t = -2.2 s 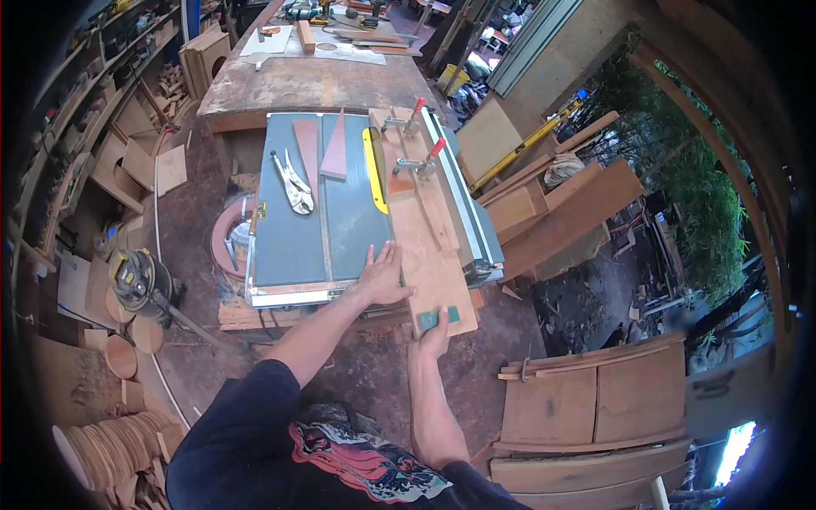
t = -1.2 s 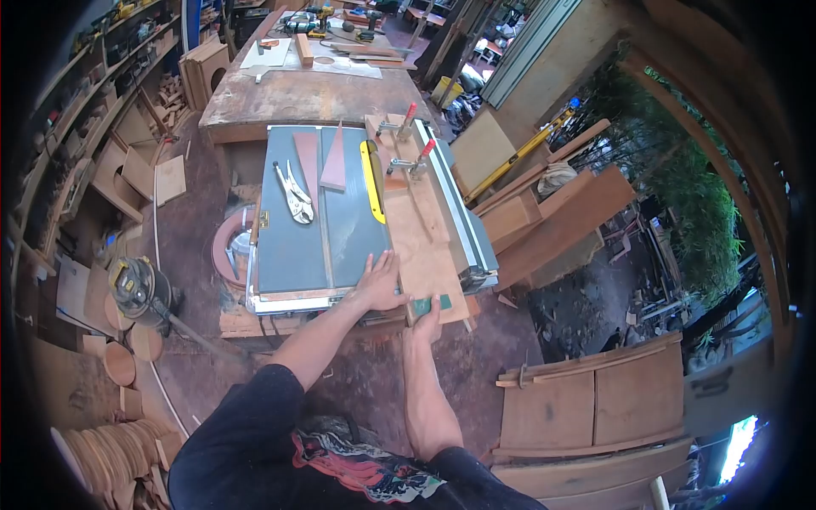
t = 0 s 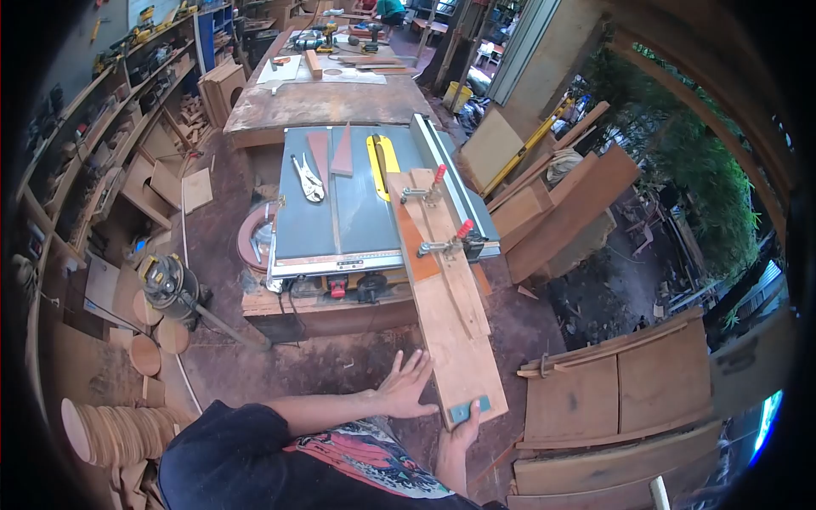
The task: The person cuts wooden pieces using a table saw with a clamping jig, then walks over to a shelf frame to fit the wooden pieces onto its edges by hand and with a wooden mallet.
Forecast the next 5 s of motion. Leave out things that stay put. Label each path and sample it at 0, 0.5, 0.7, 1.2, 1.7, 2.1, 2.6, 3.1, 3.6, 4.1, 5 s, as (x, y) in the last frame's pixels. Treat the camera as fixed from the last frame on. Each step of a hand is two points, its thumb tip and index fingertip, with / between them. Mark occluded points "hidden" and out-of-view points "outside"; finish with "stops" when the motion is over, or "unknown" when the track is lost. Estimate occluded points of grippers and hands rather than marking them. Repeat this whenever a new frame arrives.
wooden jig with red toggle clamps: (444, 291) (457, 330) (463, 329) (456, 347) (376, 302) (344, 250) (322, 237) (333, 242) stops
orange tapered plywood wedge: (416, 249) (426, 289) (431, 291) (421, 313) (322, 284) (292, 234) (281, 221) (235, 223) (284, 279) (570, 274) (560, 160)
left hand: (434, 408)/(429, 358) (320, 289)/(343, 294) (315, 284)/(338, 294) (411, 331)/(415, 333) (333, 306)/(332, 307) (292, 257)/(281, 224) (294, 245)/(291, 210) (287, 246)/(288, 218) (284, 300)/(270, 272) (580, 266)/(569, 257) (557, 168)/(554, 171)
right hand: (477, 402)/(472, 397) (491, 452)/(488, 445) (491, 453)/(490, 446) (496, 471)/(495, 466) (483, 384)/(483, 377) (444, 301)/(445, 303) (279, 184)/(280, 175) (238, 185)/(237, 165) (457, 315)/(467, 291) (559, 321)/(560, 310) (574, 175)/(566, 176)

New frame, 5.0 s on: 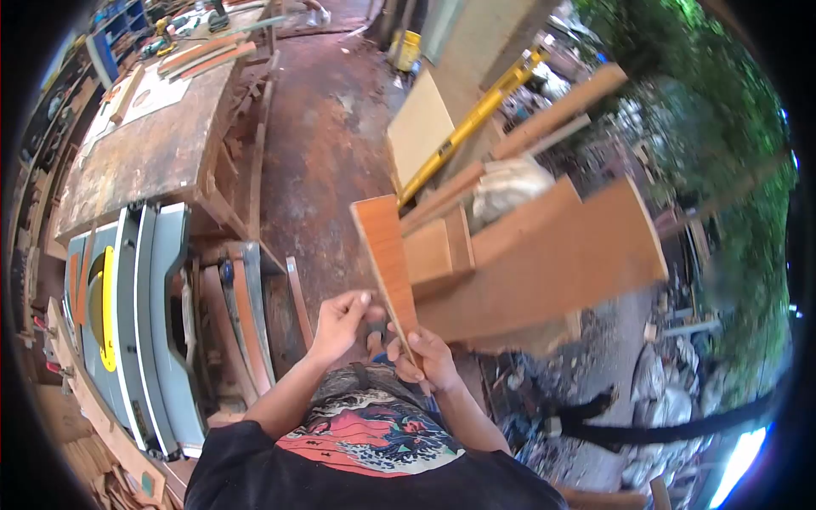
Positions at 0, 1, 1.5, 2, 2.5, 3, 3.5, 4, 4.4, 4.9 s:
orange tapered plywood wedge: (389, 274) (360, 29) outside outside outside outside outside outside outside outside
left hand: (371, 300)/(374, 297) (320, 1)/(318, 1) outside outside outside outside outside outside outside outside
right hand: (412, 336)/(391, 328) (360, 38)/(362, 43) outside outside outside outside outside outside outside outside

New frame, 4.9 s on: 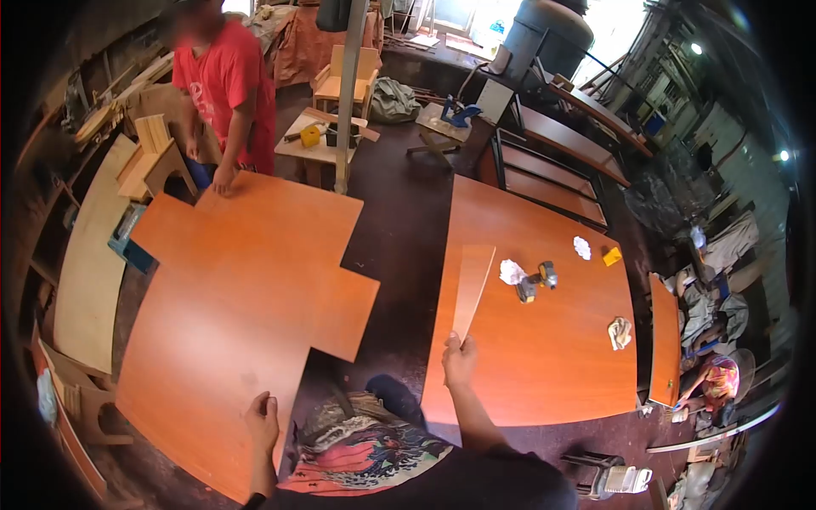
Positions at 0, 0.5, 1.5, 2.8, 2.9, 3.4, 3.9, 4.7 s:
orange tapered plywood wedge: (471, 291) (457, 173) (434, 86) (531, 74) (531, 74) (537, 74) stops
left hand: (271, 400)/(268, 396) (332, 266)/(320, 269) (414, 82)/(406, 80) (523, 59)/(523, 62) (524, 60)/(524, 62) (530, 62)/(530, 61) stops
right hand: (452, 334)/(451, 342) (449, 189)/(454, 195) (460, 92)/(462, 86) (534, 72)/(537, 67) (534, 74)/(537, 69) (537, 76)/(539, 71) (538, 76)/(540, 71) (542, 84)/(545, 87)

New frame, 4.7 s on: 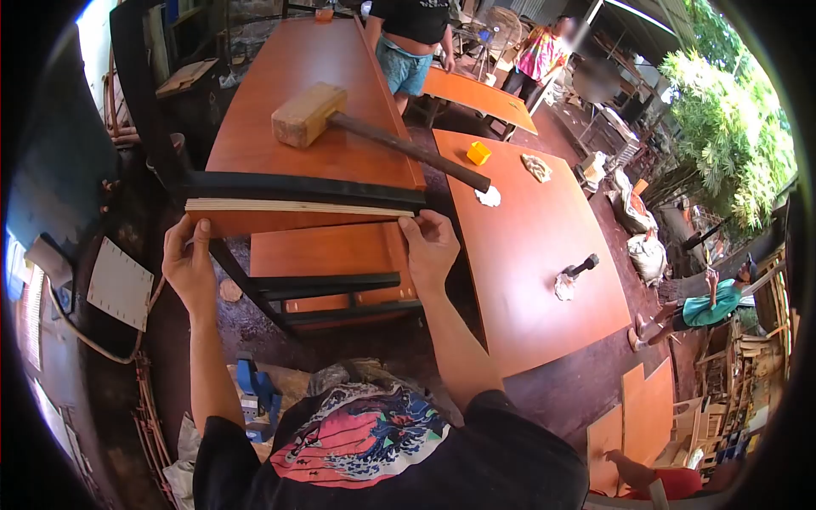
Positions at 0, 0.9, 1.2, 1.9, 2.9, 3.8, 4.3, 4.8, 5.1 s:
orange tapered plywood wedge: (296, 215) (270, 210) (265, 210) (243, 214) (282, 208) stops
wooden mallet: (342, 121) (342, 121) (342, 121) (342, 121) (325, 86) (251, 262) (344, 314) (430, 264) (434, 262)
left hand: (205, 224)/(195, 214) (188, 219)/(187, 217) (183, 219)/(182, 219) (185, 219)/(185, 193) (184, 219)/(189, 202) (193, 212)/(186, 201) (208, 217)/(205, 193) (211, 219)/(211, 203) (200, 209)/(206, 202)
right hand: (406, 221)/(420, 213) (375, 222)/(368, 210) (373, 220)/(366, 210) (283, 228)/(285, 178) (329, 107)/(319, 79) (274, 275)/(235, 256) (370, 328)/(335, 312) (439, 277)/(434, 250) (442, 275)/(436, 247)

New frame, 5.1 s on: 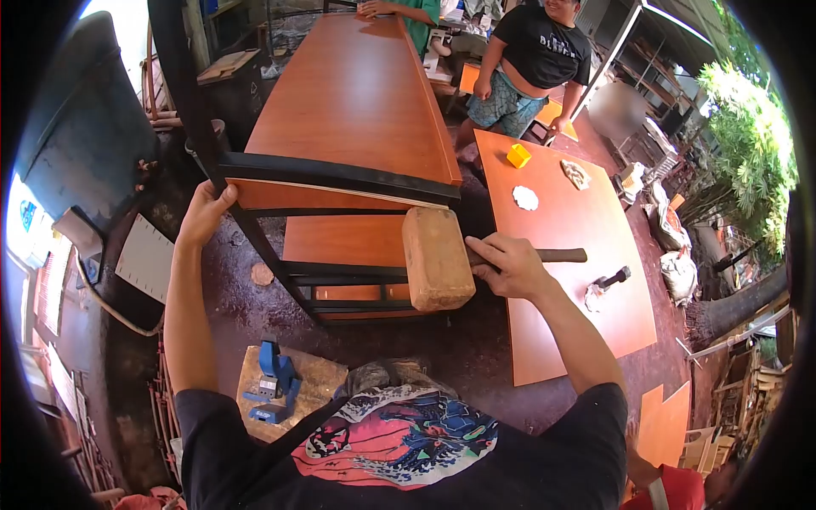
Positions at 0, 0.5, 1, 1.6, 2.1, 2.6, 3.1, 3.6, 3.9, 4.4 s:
wooden mallet: (467, 258) (471, 255) (477, 259) (468, 254) (378, 98) (357, 110) stops
left hand: (237, 189)/(244, 183) (234, 188)/(244, 182) (232, 189)/(241, 179) (230, 189)/(235, 176) (237, 196)/(236, 174) (238, 199)/(224, 175) (232, 181)/(230, 154) (233, 180)/(232, 156) (237, 185)/(234, 158) (240, 195)/(239, 167)
right hand: (474, 272)/(470, 242) (480, 268)/(477, 240) (488, 270)/(486, 241) (480, 265)/(472, 231) (380, 108)/(384, 88) (360, 119)/(360, 97) (356, 192)/(346, 159) (356, 199)/(355, 180) (356, 197)/(348, 171) (323, 198)/(322, 171)

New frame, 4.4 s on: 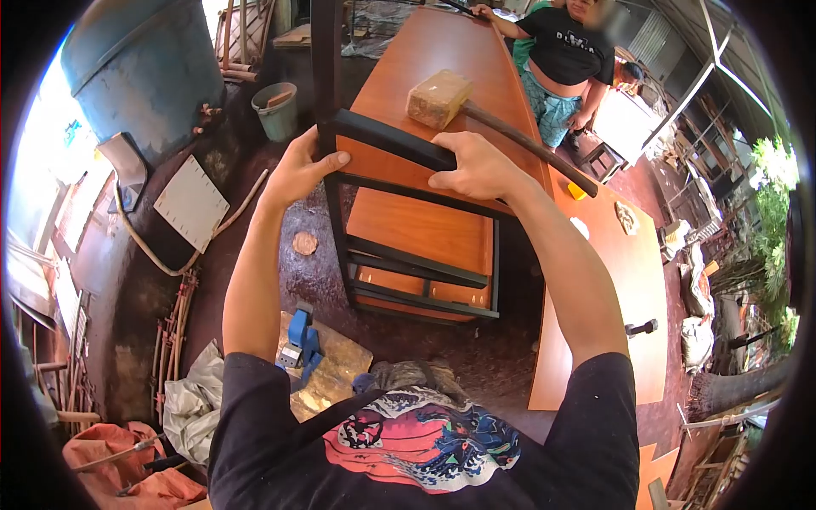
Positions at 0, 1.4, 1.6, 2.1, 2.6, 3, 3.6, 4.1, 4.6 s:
left hand: (346, 155)/(347, 128) (343, 153)/(346, 138) (341, 151)/(346, 135) (344, 151)/(349, 138) (341, 153)/(348, 136) (298, 163)/(288, 144) (503, 222)/(518, 204) (517, 217)/(530, 202) (522, 226)/(541, 208)
right hand: (436, 182)/(436, 156) (491, 196)/(480, 167) (524, 206)/(516, 176) (530, 216)/(526, 188) (531, 218)/(526, 188) (527, 313)/(540, 300) (475, 452)/(473, 450) (463, 495)/(464, 494) (475, 472)/(475, 472)

